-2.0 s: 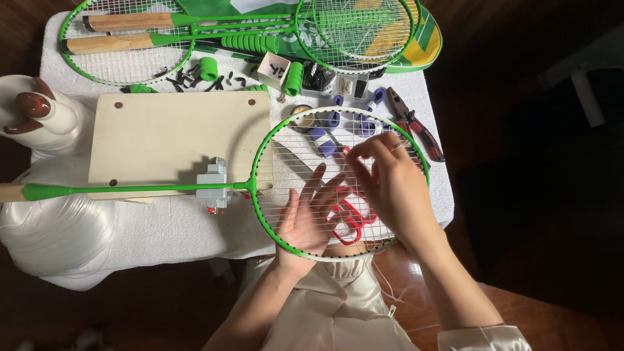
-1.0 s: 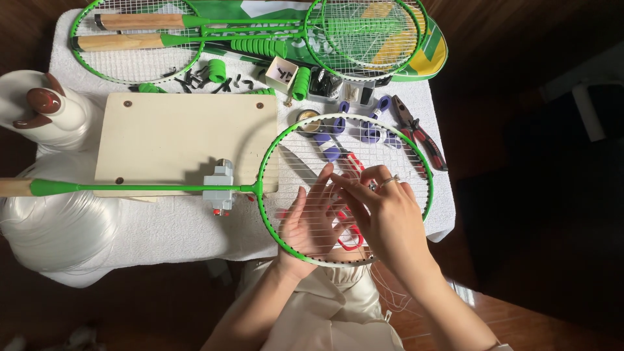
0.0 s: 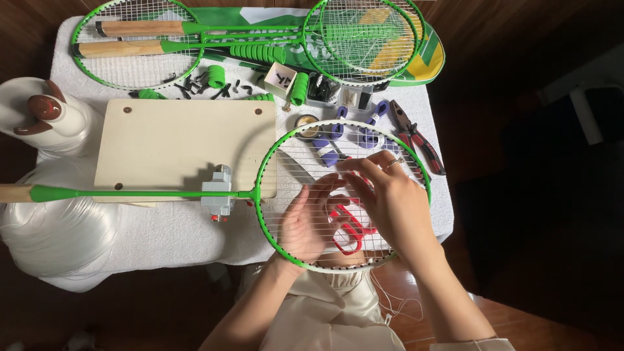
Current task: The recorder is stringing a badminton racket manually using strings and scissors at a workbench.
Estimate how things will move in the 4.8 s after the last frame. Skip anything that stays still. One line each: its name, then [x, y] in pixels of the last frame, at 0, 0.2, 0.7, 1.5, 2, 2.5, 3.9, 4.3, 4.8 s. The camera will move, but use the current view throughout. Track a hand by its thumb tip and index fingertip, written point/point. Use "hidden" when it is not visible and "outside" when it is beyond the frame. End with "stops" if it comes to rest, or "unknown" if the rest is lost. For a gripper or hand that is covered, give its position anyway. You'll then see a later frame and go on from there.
thin white racket string: [341, 180] [341, 179] [341, 180] [338, 171] [339, 171] [342, 166] [331, 161] [329, 158] [334, 155]
left hand: [303, 186]/[335, 177] [302, 188]/[334, 179] [301, 185]/[340, 175] [303, 183]/[333, 161] [297, 182]/[330, 162] [291, 174]/[329, 155] [293, 170]/[327, 151] [295, 170]/[323, 148] [287, 166]/[324, 145]
right hand: [349, 180]/[344, 167] [347, 175]/[346, 167] [346, 175]/[346, 167] [346, 184]/[341, 166] [350, 185]/[343, 167] [348, 163]/[351, 153] [341, 173]/[333, 152] [341, 171]/[335, 156] [357, 157]/[349, 135]

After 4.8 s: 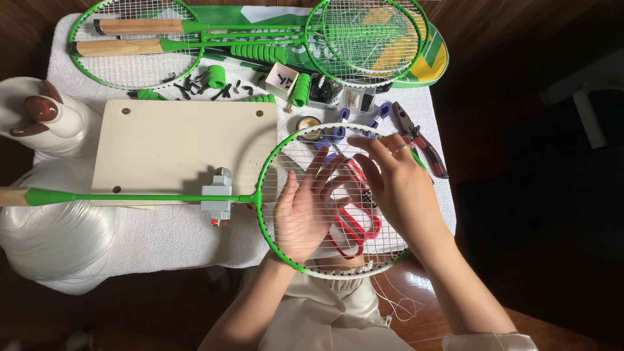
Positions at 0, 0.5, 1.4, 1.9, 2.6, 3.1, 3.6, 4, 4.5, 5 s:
thin white racket string: [337, 161] [334, 154] [334, 151] [344, 148] [344, 141] [424, 86] [364, 102] [387, 102] [391, 118] [355, 155]
left hand: [289, 171]/[327, 149] [284, 166]/[329, 145] [284, 164]/[325, 145] [279, 159]/[328, 141] [278, 159]/[326, 141] [283, 194]/[321, 179] [286, 192]/[294, 150] [384, 41]/[396, 66] [377, 75]/[387, 84] [345, 112]/[353, 119]
right hand: [361, 163]/[353, 141] [350, 159]/[340, 142] [345, 178]/[334, 146] [355, 165]/[348, 139] [347, 152]/[351, 134] [471, 51]/[481, 49] [425, 67]/[421, 69] [439, 101]/[433, 84] [406, 122]/[401, 130] [363, 175]/[375, 173]

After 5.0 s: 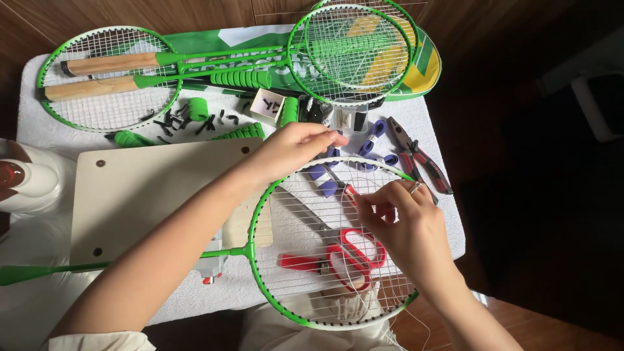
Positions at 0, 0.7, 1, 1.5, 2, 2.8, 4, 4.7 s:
thin white racket string: [351, 185] [351, 181] [352, 181] [353, 180] [345, 146] [354, 116] [452, 99] [494, 60]
left hand: [334, 138]/[345, 143] [337, 144]/[346, 153] [339, 143]/[348, 156] [341, 148]/[351, 156] [327, 123]/[336, 118] [271, 190]/[280, 161] [266, 195]/[276, 167] [263, 192]/[273, 164]
right hand: [362, 208]/[375, 207] [363, 211]/[374, 207] [362, 211]/[373, 206] [365, 207]/[374, 202] [350, 160]/[359, 139] [363, 81]/[355, 82] [410, 36]/[406, 21] [391, 81]/[388, 80]

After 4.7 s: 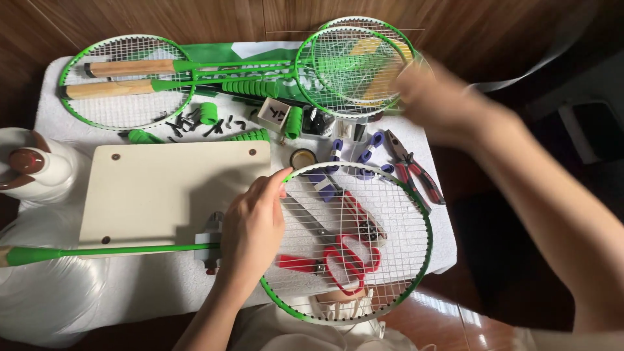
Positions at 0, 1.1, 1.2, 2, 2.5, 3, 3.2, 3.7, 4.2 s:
thin white racket string: [487, 88] [541, 86] [455, 136] [364, 129] [362, 118] [359, 111] stops
left hand: [274, 195]/[285, 170] [273, 193]/[284, 169] [273, 193]/[284, 169] [361, 111]/[363, 129] [361, 107]/[362, 123] [356, 103]/[361, 122] [355, 106]/[359, 125] stops
right hand: [396, 102]/[393, 101] [420, 51]/[414, 52] [395, 77]/[385, 73] [409, 193]/[412, 174] [414, 195]/[408, 179] [393, 267]/[364, 263] [392, 266]/[359, 259] [396, 255]/[366, 248] [380, 227]/[356, 224]

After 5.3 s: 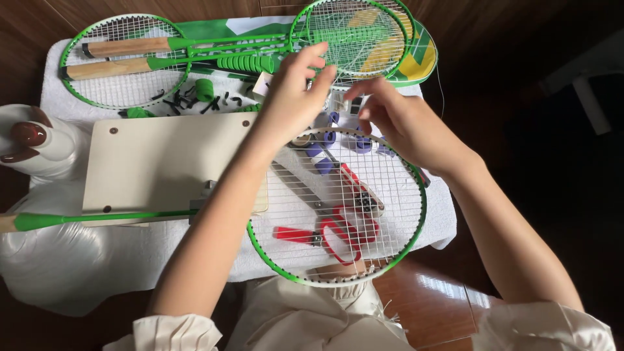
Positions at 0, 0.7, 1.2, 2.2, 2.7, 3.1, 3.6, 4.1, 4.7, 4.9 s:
thin white racket string: [341, 102] [326, 105] [324, 114] [336, 125] [335, 128] [336, 139] [334, 148] [330, 152] [326, 155] [324, 155]
left hand: [333, 73]/[327, 52] [317, 114]/[315, 116] [308, 119]/[308, 110] [284, 260]/[299, 264] [298, 162]/[328, 152] [306, 152]/[336, 150] [295, 153]/[330, 151] [294, 155]/[326, 153] [294, 158]/[326, 155] [316, 163]/[331, 157]
right hand: [366, 117]/[352, 105] [353, 113]/[338, 108] [340, 112]/[334, 115] [343, 122]/[338, 120] [342, 127]/[338, 121] [340, 128]/[334, 126] [338, 154]/[330, 140] [335, 157]/[327, 142] [330, 160]/[312, 124] [330, 160]/[312, 123]

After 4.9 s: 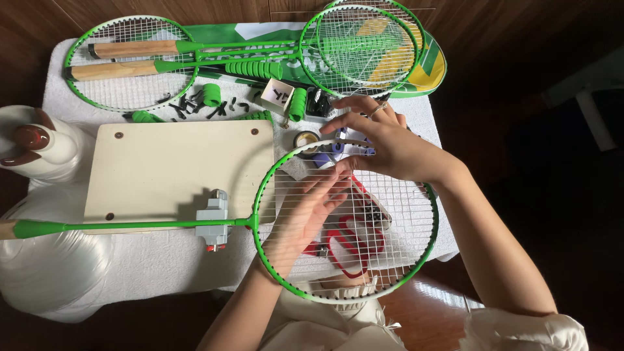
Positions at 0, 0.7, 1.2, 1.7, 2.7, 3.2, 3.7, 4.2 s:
thin white racket string: [336, 168] [337, 173] [337, 175] [331, 179] [332, 183] [336, 181] [342, 186] [341, 192]
left hand: [328, 176]/[343, 169] [303, 179]/[330, 173] [303, 181]/[329, 176] [303, 186]/[328, 179] [325, 185]/[339, 177] [334, 181]/[340, 178] [321, 199]/[341, 190] [296, 203]/[332, 191]
right hand: [343, 174]/[326, 135] [339, 178]/[326, 141] [342, 180]/[328, 155] [340, 181]/[328, 177] [338, 186]/[312, 131] [339, 181]/[318, 123] [426, 156]/[428, 118] [408, 199]/[398, 177]

